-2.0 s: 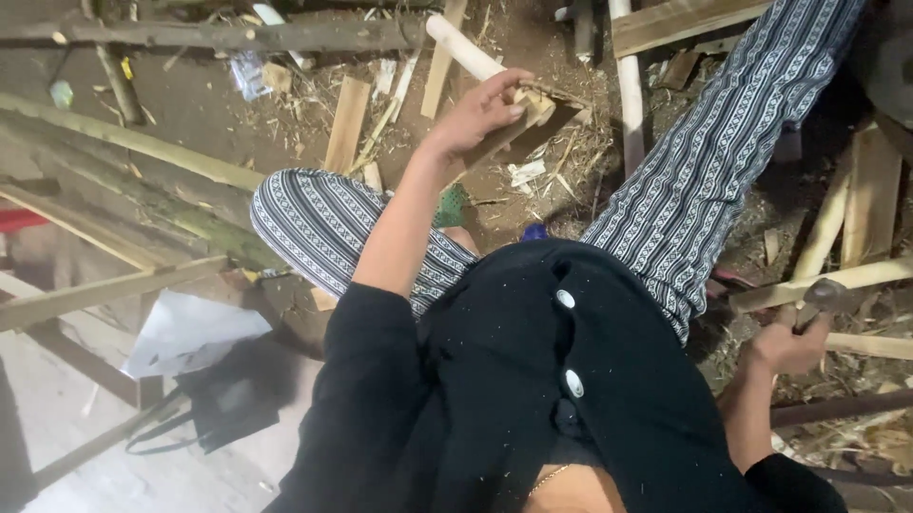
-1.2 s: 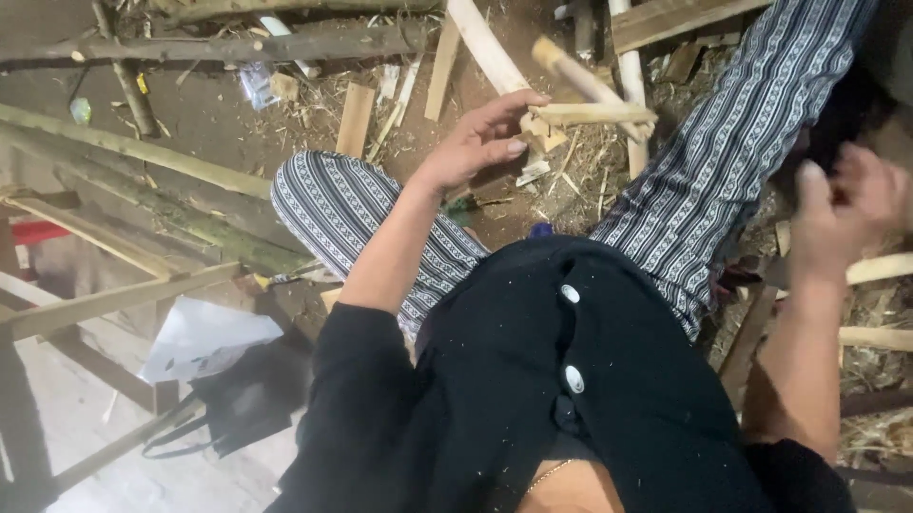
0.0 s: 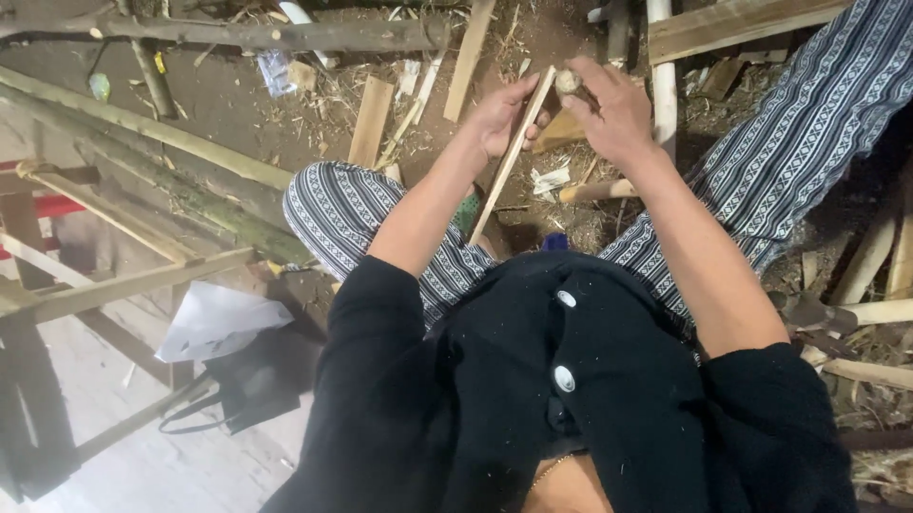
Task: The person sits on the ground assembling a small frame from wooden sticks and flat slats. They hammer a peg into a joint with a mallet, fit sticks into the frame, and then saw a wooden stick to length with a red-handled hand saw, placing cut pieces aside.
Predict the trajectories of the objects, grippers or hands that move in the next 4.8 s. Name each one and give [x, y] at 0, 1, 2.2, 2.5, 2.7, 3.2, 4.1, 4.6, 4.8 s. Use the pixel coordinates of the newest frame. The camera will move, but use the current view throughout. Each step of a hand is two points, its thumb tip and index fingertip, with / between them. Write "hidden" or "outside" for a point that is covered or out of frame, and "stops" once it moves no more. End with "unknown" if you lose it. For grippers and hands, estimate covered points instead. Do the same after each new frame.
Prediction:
small frame of wooden sticks and slats: [546, 100] [560, 109] [555, 108] [547, 117] [546, 124] [549, 101] [539, 90] [535, 99] [535, 97]
left hand: [537, 76]/[554, 91] [547, 79]/[565, 83] [559, 70]/[572, 66] [549, 80]/[558, 81] [549, 89]/[556, 96] [551, 63]/[558, 59] [535, 103]/[538, 63] [539, 118]/[501, 38] [534, 117]/[483, 37]
right hand: [570, 96]/[563, 64] [579, 106]/[576, 67] [568, 96]/[578, 71] [562, 105]/[568, 87] [562, 119]/[578, 94] [561, 89]/[571, 67] [542, 112]/[553, 68] [567, 117]/[547, 89] [578, 86]/[573, 78]

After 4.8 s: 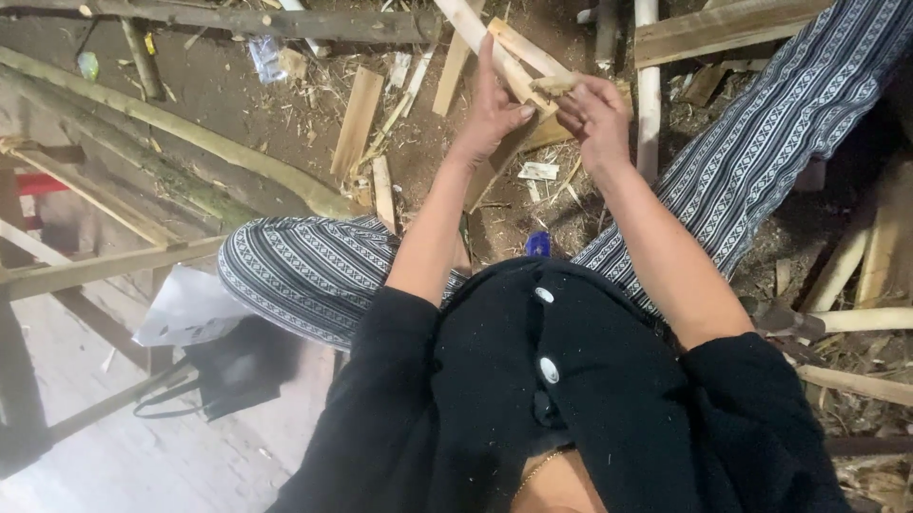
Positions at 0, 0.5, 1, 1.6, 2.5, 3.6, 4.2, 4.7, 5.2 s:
small frame of wooden sticks and slats: [536, 95] [556, 108] [565, 109] [556, 112] [558, 115] [552, 111] [579, 113] [587, 113] [599, 111]
left hand: [535, 117]/[484, 30] [564, 125]/[509, 32] [564, 125]/[551, 102] [552, 133]/[546, 97] [553, 134]/[549, 97] [545, 118]/[539, 92] [586, 125]/[572, 97] [585, 115]/[581, 94] [601, 142]/[587, 87]
right hand: [580, 86]/[575, 76] [585, 81]/[560, 83] [587, 94]/[580, 88] [578, 92]/[563, 96] [578, 95]/[575, 93] [584, 113]/[585, 94] [600, 126]/[607, 93] [612, 136]/[621, 115] [629, 120]/[635, 124]

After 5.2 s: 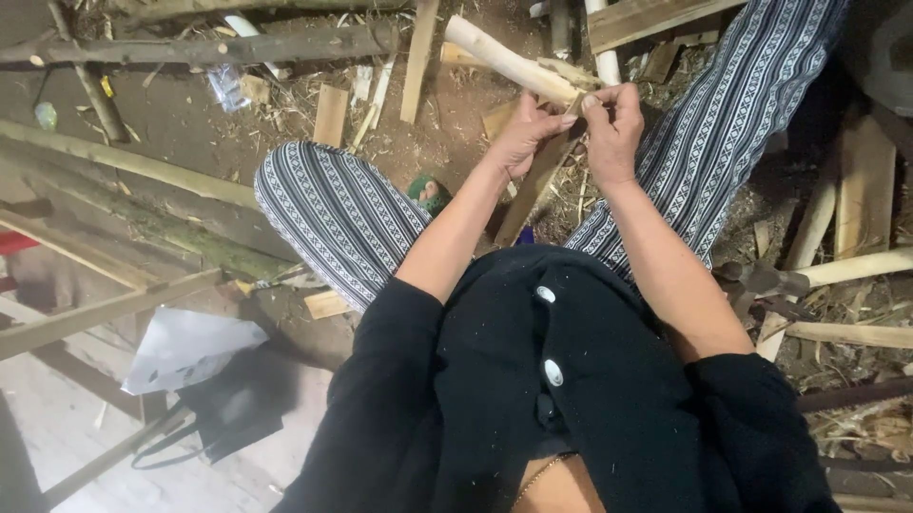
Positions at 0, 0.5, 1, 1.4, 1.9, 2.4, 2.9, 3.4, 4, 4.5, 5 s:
small frame of wooden sticks and slats: [562, 97] [562, 101] [537, 97] [545, 94] [566, 134] [574, 144] [577, 139] [577, 135] [571, 135] [568, 132] [562, 127]
left hand: [569, 126]/[550, 77] [562, 126]/[547, 91] [538, 101]/[533, 73] [527, 105]/[528, 54] [563, 147]/[551, 104] [574, 165]/[565, 121] [561, 166]/[572, 111] [557, 160]/[565, 113] [550, 161]/[566, 122] [547, 155]/[561, 120] [551, 148]/[555, 120]
right hand: [591, 101]/[597, 104] [590, 107]/[595, 112] [583, 109]/[592, 90] [634, 92]/[627, 99] [637, 101]/[606, 115] [612, 111]/[600, 113] [615, 111]/[598, 100] [613, 104]/[602, 96] [606, 110]/[598, 99] [602, 103]/[597, 98] [589, 103]/[587, 97]

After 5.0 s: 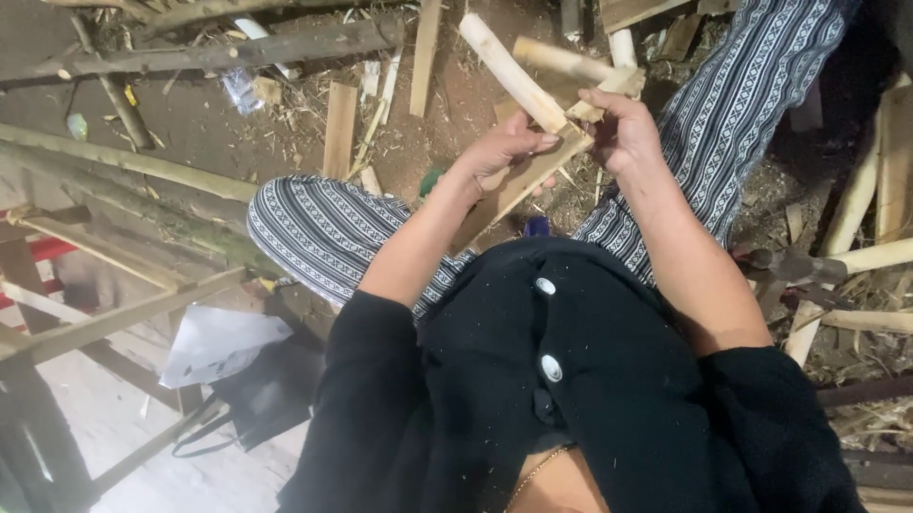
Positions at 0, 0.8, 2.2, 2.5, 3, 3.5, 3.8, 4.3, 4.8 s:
small frame of wooden sticks and slats: [562, 123] [551, 118] [536, 149] [531, 149] [532, 144] stops
left hand: [549, 147]/[555, 115] [535, 147]/[542, 82] [536, 126]/[539, 136] [549, 112]/[537, 132] [548, 112]/[541, 130] [548, 113]/[536, 123] [552, 114]/[532, 117] [545, 120]/[544, 100] [553, 115]/[544, 111]
right hand: [590, 96]/[590, 88] [603, 76]/[596, 109] [549, 172]/[551, 153] [541, 172]/[550, 152] [539, 168]/[552, 154] [541, 162]/[552, 155] [542, 163]/[546, 149] [547, 156]/[545, 146] [548, 157]/[548, 151]

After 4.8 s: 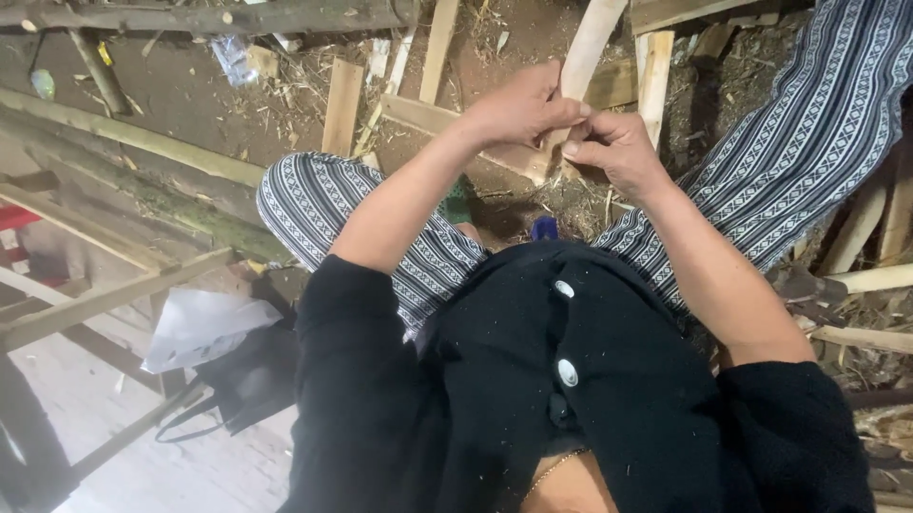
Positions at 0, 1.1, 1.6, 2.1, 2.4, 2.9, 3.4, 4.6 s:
small frame of wooden sticks and slats: [556, 133] [554, 137] [562, 124] [553, 135] [552, 132] [565, 118] [562, 102] [548, 90]
left hand: [579, 109]/[569, 104] [580, 118]/[571, 121] [578, 122]/[555, 105] [579, 107]/[573, 107] [575, 107]/[562, 102] [591, 125]/[573, 93] [573, 52]/[548, 22] [536, 68]/[551, 57]
right hand: [569, 153]/[569, 147] [561, 160]/[567, 159] [559, 163]/[553, 139] [565, 159]/[567, 151] [562, 158]/[562, 148] [575, 158]/[563, 135] [571, 104]/[566, 116] [567, 93]/[568, 107]

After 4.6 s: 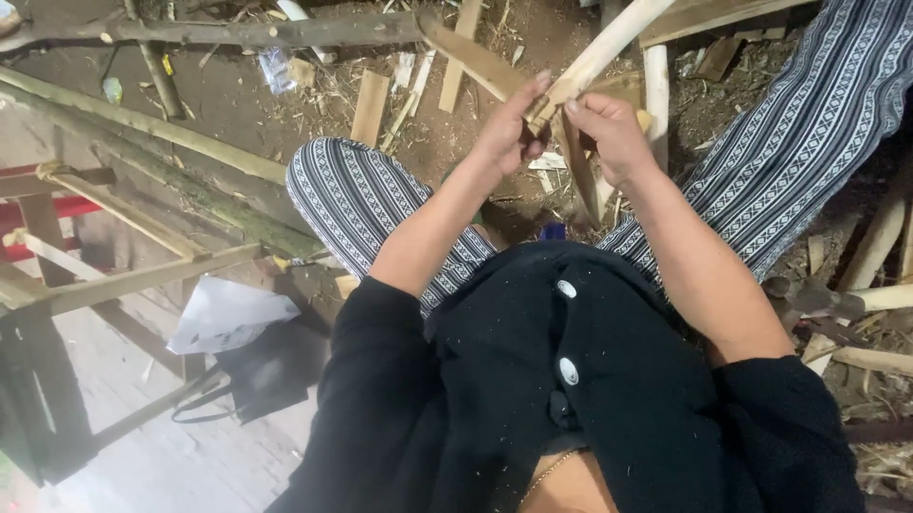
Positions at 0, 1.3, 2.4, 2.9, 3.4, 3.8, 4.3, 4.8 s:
left hand: [541, 82]/[556, 72] [536, 74]/[545, 109] [542, 94]/[547, 87] [544, 97]/[560, 92] [541, 100]/[556, 87] [546, 112]/[556, 89] [540, 108]/[555, 97] [549, 119]/[565, 94]
right hand: [571, 106]/[571, 118] [559, 114]/[571, 122] [560, 116]/[566, 114] [558, 128]/[566, 120] [557, 125]/[564, 120] [562, 130]/[567, 128] [570, 125]/[576, 118] [571, 141]/[564, 110]

